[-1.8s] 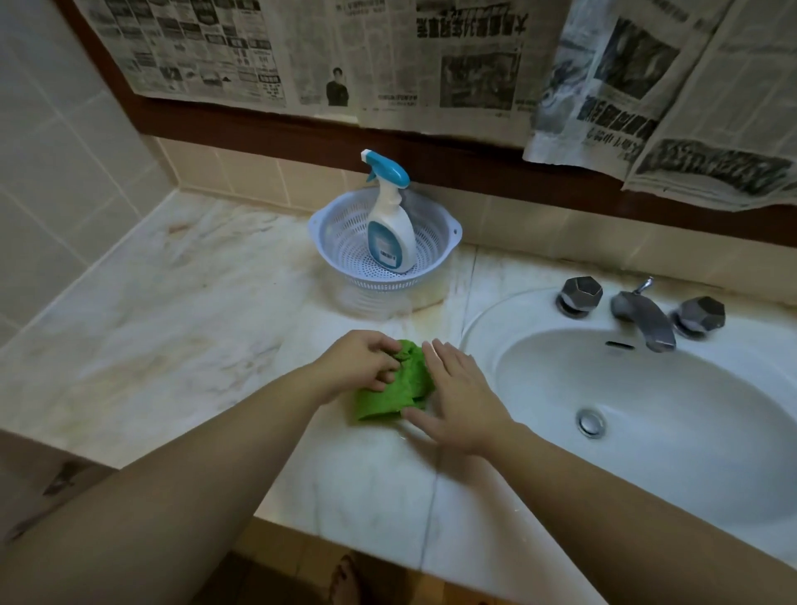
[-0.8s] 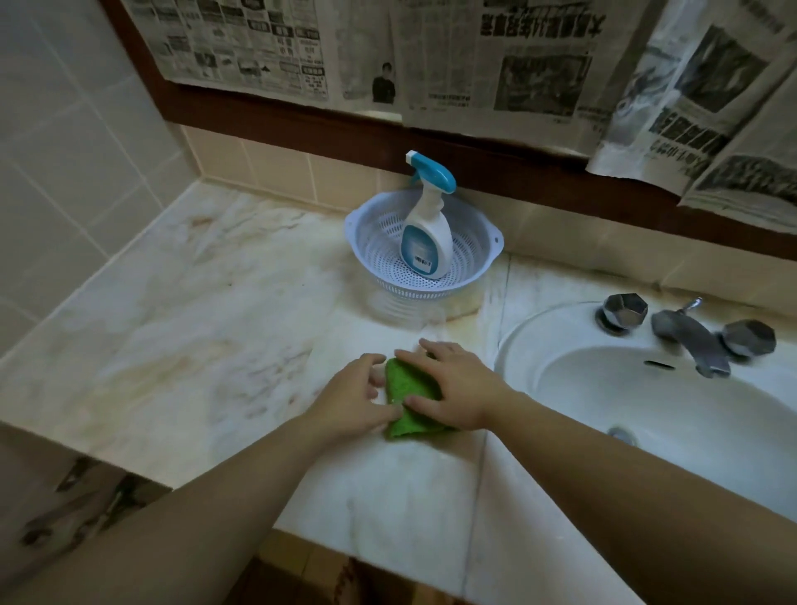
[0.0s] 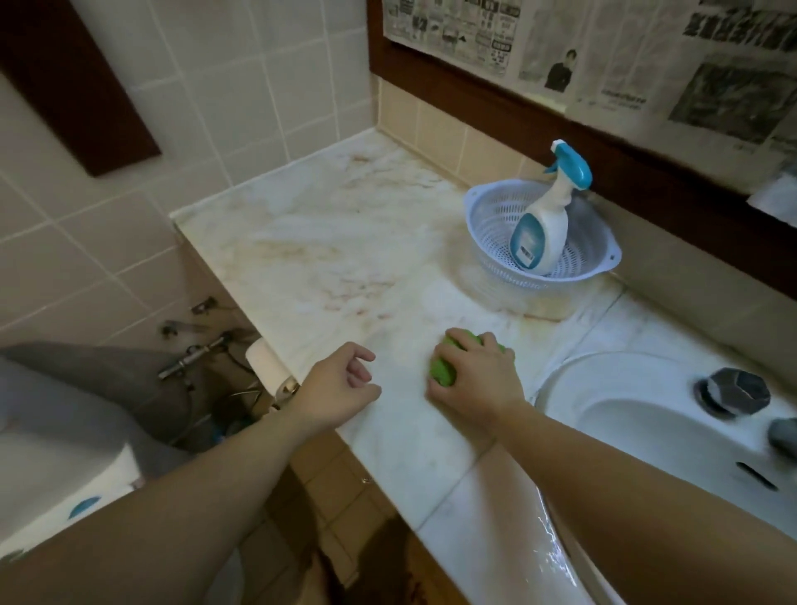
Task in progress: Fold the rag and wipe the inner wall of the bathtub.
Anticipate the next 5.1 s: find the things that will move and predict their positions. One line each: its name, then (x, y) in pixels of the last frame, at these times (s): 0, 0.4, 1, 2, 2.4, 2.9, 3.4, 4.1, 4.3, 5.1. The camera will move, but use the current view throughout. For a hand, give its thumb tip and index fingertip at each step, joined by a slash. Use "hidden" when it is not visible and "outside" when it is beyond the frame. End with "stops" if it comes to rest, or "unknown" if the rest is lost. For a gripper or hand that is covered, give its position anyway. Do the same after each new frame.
green rag: (458, 362) (346, 383) outside hidden hidden hidden hidden hidden hidden hidden
left hand: (375, 386)/(374, 363) (292, 401)/(287, 377) outside unknown
right hand: (431, 384)/(441, 363) (319, 407)/(322, 373) outside unknown

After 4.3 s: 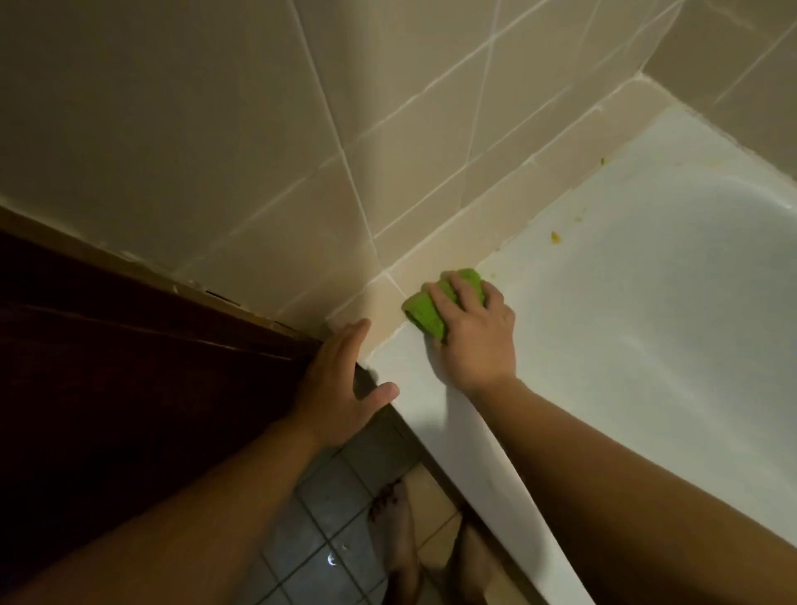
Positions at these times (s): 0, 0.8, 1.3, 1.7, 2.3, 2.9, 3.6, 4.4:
green rag: (445, 302) (492, 276) (508, 236) (432, 342) (487, 263) (511, 237) (493, 223) (510, 242)
left hand: (392, 384)/(366, 319) (424, 368)/(391, 296) (438, 354)/(405, 281) (408, 402)/(382, 305) (418, 329)/(399, 291) (478, 307)/(448, 254) (476, 294)/(438, 245) (500, 294)/(462, 233)
right hand: (421, 331)/(429, 287) (478, 305)/(478, 262) (493, 258)/(497, 222) (425, 367)/(410, 331) (469, 283)/(474, 249) (493, 258)/(495, 227) (479, 244)/(474, 219) (497, 261)/(492, 241)

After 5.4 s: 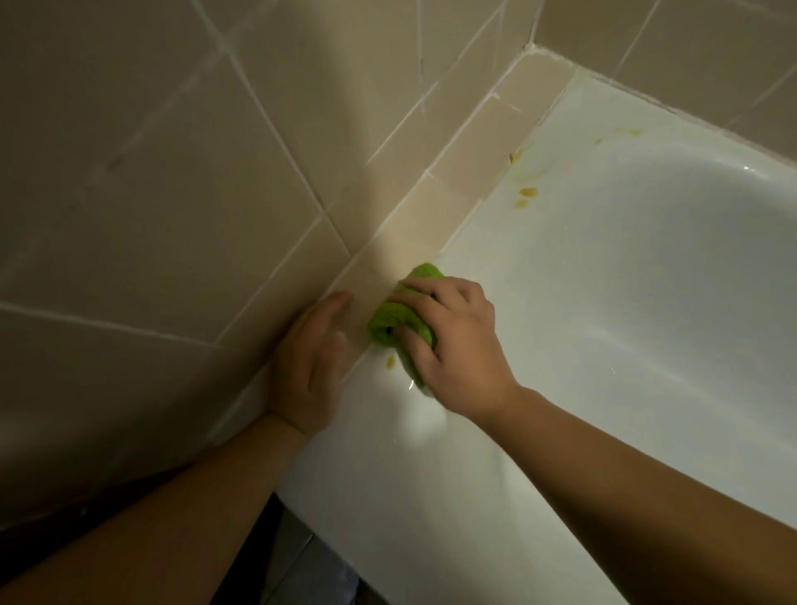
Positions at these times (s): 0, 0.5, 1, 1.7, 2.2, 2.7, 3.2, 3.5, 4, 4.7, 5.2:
green rag: (408, 309) (411, 298) (436, 270) (529, 169) (569, 118) (526, 129) (542, 96) (540, 96) (606, 109) (606, 100) (610, 103)
left hand: (335, 325)/(344, 295) (339, 327)/(353, 298) (369, 326)/(366, 296) (483, 291)/(451, 210) (500, 271)/(465, 189) (517, 245)/(480, 168) (523, 240)/(487, 162) (528, 234)/(494, 158) (541, 224)/(502, 155) (552, 212)/(515, 138) (556, 209)/(522, 126)
right hand: (402, 319)/(392, 294) (393, 327)/(388, 296) (410, 293)/(415, 265) (506, 191)/(507, 167) (545, 131)/(543, 118) (500, 147)/(497, 129) (524, 118)/(520, 93) (516, 119)/(513, 93) (575, 132)/(583, 107) (579, 107)/(583, 87) (595, 101)/(600, 83)

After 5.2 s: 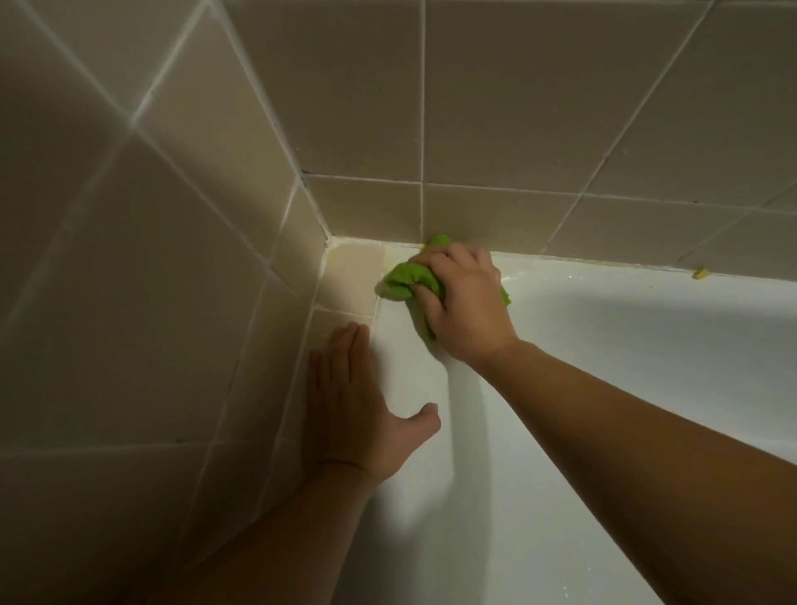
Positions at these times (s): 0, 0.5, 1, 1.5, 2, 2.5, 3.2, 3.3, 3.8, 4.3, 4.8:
green rag: (430, 279) (454, 280) (423, 292) (452, 302) (460, 283) (435, 276) (467, 280) (517, 286) (578, 292) (640, 297) (638, 295)
left hand: (434, 409)/(359, 330) (433, 407)/(359, 330) (442, 404)/(365, 321) (447, 401)/(380, 317) (444, 391)/(395, 312) (443, 387)/(388, 310) (445, 375)/(383, 301) (445, 371)/(384, 298) (453, 356)/(408, 294) (490, 324)/(480, 264) (526, 311)/(531, 259)
right hand: (415, 285)/(411, 263) (445, 292)/(439, 269) (415, 297)/(406, 280) (444, 323)/(435, 289) (447, 289)/(440, 270) (422, 290)/(417, 267) (456, 293)/(449, 266) (516, 303)/(504, 270) (568, 304)/(558, 279) (615, 317)/(617, 281) (621, 306)/(621, 272)

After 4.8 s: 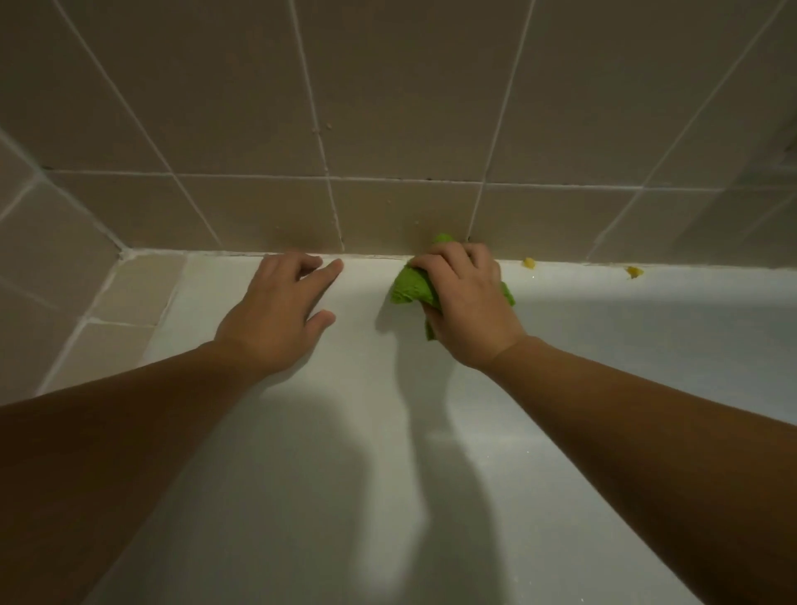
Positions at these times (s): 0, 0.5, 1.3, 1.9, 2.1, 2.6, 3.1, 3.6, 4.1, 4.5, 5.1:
green rag: (436, 284) (501, 287) (536, 290) (607, 280) (595, 283) (643, 284) (742, 287) (748, 285) outside outside outside
left hand: (332, 310)/(333, 257) (340, 310)/(342, 263) (459, 312)/(459, 259) (529, 328)/(513, 256) (535, 333)/(523, 261) (577, 333)/(560, 259) (615, 334)/(598, 261) (653, 339)/(643, 268) (733, 340)/(726, 267) (759, 350)/(741, 268) (687, 350)/(681, 269)
right hand: (425, 299)/(415, 263) (500, 307)/(486, 278) (524, 312)/(524, 278) (590, 297)/(602, 269) (579, 303)/(591, 273) (622, 296)/(641, 263) (725, 313)/(760, 294) (732, 304)/(753, 272) (789, 332)/outside outside outside

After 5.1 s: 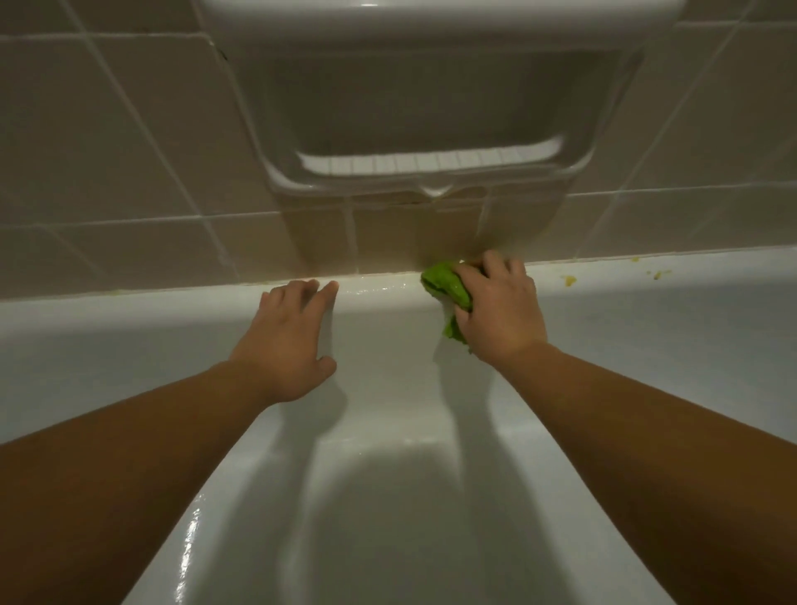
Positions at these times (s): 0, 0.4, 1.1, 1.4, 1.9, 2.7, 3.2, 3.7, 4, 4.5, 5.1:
green rag: (457, 292) (392, 288) (511, 287) (469, 285) (475, 291) (606, 272) (574, 275) (525, 276) (584, 274) (518, 282) (448, 281)
left hand: (334, 356)/(328, 281) (338, 354)/(325, 283) (396, 340)/(385, 278) (419, 334)/(402, 270) (454, 344)/(427, 269) (511, 341)/(500, 265) (472, 351)/(471, 272) (447, 356)/(442, 275) (424, 354)/(432, 277) (392, 349)/(392, 273) (368, 352)/(379, 279)
right hand: (454, 299)/(458, 272) (388, 301)/(396, 273) (506, 290)/(509, 269) (463, 299)/(470, 274) (475, 303)/(481, 272) (599, 284)/(614, 264) (573, 275)/(582, 254) (518, 292)/(538, 272) (579, 279)/(601, 264) (516, 275)/(521, 259) (446, 289)/(450, 274)

